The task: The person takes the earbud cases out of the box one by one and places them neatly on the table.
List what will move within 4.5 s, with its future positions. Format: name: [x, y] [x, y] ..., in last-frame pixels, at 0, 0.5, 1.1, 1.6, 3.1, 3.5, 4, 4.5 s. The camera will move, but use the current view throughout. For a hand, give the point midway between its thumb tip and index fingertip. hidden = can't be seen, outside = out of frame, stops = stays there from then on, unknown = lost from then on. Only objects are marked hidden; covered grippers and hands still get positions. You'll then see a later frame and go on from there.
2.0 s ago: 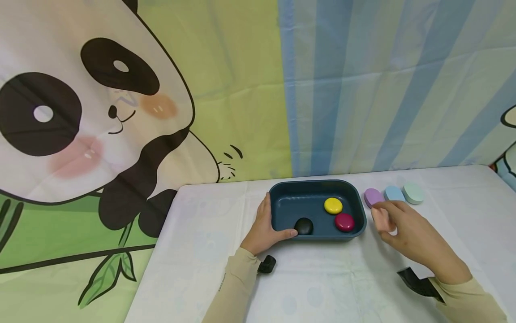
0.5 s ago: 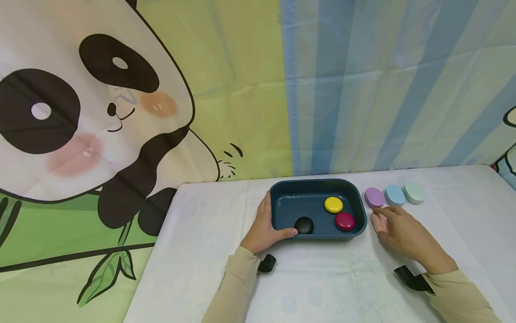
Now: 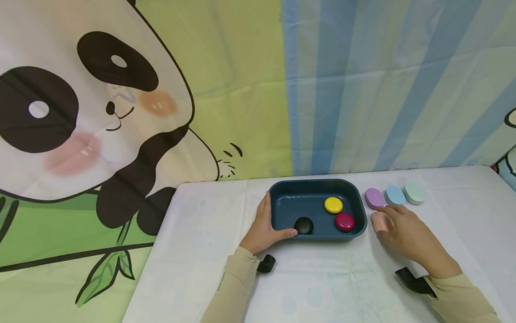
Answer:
black earbud case: [303, 225] [303, 225] [303, 225] [303, 225] [301, 223] [305, 222] [317, 217] [333, 215]
right hand: [376, 222] [369, 211] [330, 213] [306, 219] [296, 228] [298, 224] [309, 217] [324, 216]

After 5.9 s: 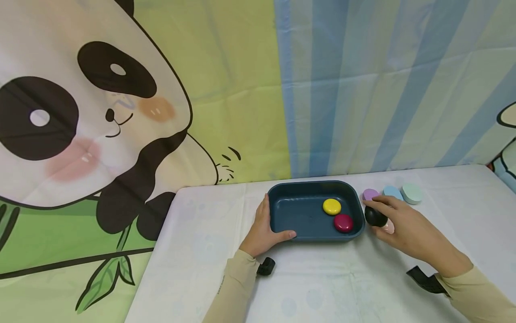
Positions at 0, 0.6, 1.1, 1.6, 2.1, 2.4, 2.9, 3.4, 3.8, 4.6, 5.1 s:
black earbud case: [376, 216] [397, 217] [402, 220] stops
right hand: [368, 217] [389, 221] [394, 223] [396, 224] [398, 220] [391, 215] [367, 209] [346, 206] [331, 204] [322, 207] [323, 209]

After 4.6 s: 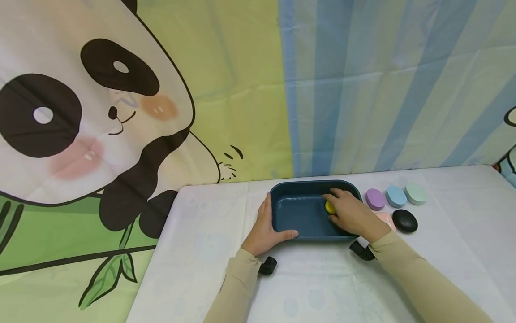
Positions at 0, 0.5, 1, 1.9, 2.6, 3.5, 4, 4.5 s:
yellow earbud case: [331, 206] [329, 207] [327, 208] [335, 208] [357, 207] [389, 208] [410, 208] [421, 211]
right hand: [325, 207] [326, 209] [324, 209] [329, 209] [350, 209] [381, 210] [403, 210] [417, 213]

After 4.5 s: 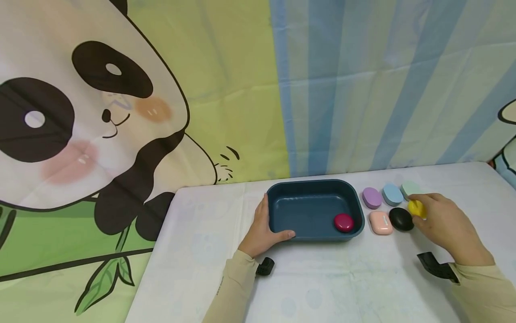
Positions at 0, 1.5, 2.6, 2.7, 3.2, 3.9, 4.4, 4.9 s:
yellow earbud case: [417, 209] [417, 215] [424, 217] stops
crimson earbud case: [343, 223] [343, 223] [343, 223] [343, 223] [343, 223] [339, 223] [334, 220] [331, 218]
right hand: [413, 211] [406, 208] [354, 207] [350, 208] [339, 211] [334, 218] [331, 220] [329, 220]

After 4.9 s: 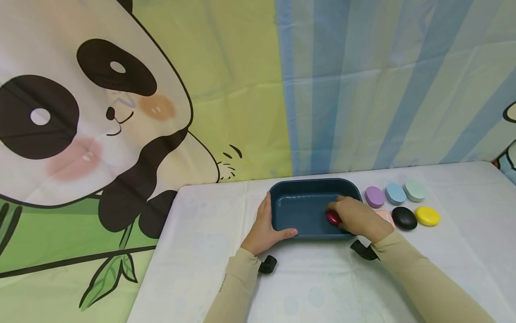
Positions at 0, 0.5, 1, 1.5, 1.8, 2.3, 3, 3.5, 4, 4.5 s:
crimson earbud case: [334, 217] [334, 214] [339, 213] [348, 212] [356, 212] [371, 217] [387, 230] [389, 240] [388, 247] hidden
right hand: [331, 219] [329, 215] [334, 216] [343, 214] [350, 216] [365, 221] [381, 236] [384, 247] [383, 253] unknown

